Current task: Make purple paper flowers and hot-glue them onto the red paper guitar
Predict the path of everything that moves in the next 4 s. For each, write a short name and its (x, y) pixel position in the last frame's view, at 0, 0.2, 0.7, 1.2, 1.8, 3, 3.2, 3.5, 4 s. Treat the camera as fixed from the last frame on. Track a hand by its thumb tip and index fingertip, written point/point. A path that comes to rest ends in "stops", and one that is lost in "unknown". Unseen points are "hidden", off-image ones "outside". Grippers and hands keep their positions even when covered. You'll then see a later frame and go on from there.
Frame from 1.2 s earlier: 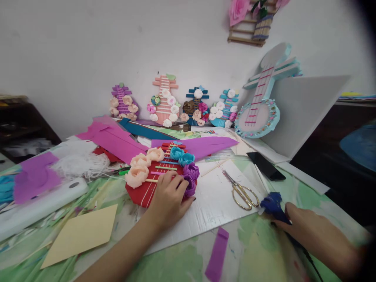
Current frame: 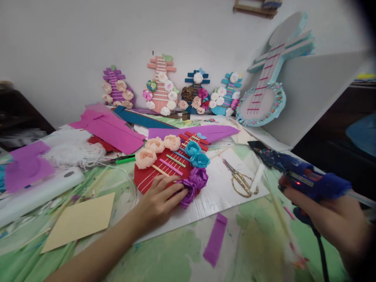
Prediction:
blue hot glue gun: (303, 179) (286, 173) (251, 181) (220, 210) (229, 194) (234, 191) stops
left hand: (178, 197)/(189, 192) (179, 198)/(189, 192) (180, 197)/(189, 191) (179, 198)/(189, 192) (181, 199)/(190, 193) (182, 200)/(186, 199) (181, 199)/(188, 196) (179, 201)/(187, 193) (176, 200)/(184, 197)
right hand: (278, 185)/(276, 184) (262, 184)/(261, 182) (238, 195)/(235, 195) (219, 211)/(213, 204) (222, 202)/(221, 200) (222, 201)/(220, 196) stops

